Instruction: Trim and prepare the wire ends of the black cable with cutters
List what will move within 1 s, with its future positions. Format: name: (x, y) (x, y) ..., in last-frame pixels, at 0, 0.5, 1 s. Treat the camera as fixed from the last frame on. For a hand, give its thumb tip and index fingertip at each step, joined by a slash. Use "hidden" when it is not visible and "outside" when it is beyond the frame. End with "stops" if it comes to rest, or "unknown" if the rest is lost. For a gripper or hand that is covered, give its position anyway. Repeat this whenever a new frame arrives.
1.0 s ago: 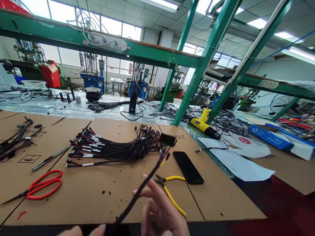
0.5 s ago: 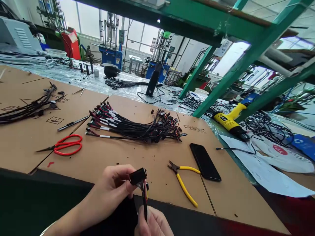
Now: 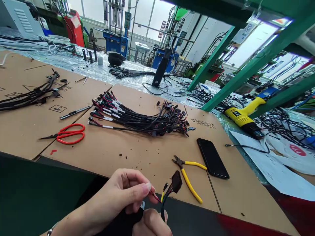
black cable with connector and colored wires: (164, 199) (160, 225) (160, 221)
left hand: (155, 183)/(150, 194) (160, 199)/(156, 207) (149, 200)/(144, 205)
right hand: (164, 204)/outside (160, 232)/outside (151, 209)/(151, 209)

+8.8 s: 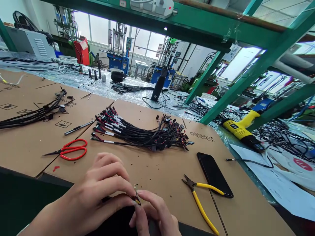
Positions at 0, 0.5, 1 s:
black cable with connector and colored wires: (137, 199) (137, 204) (145, 206)
left hand: (128, 191)/(134, 197) (140, 194)/(135, 206) (145, 183)/(139, 192)

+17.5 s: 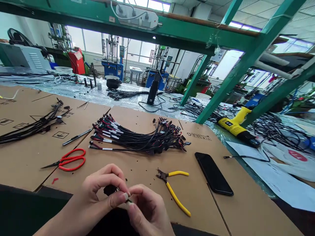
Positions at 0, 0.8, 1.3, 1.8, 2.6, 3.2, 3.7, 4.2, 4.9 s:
black cable with connector and colored wires: (128, 201) (129, 209) (129, 214) (129, 213) (124, 215) outside outside outside (125, 206)
left hand: (127, 191)/(125, 200) (119, 189)/(124, 202) (126, 212)/(135, 217) (128, 211)/(124, 222) (120, 207)/(130, 208) (108, 220)/outside unknown

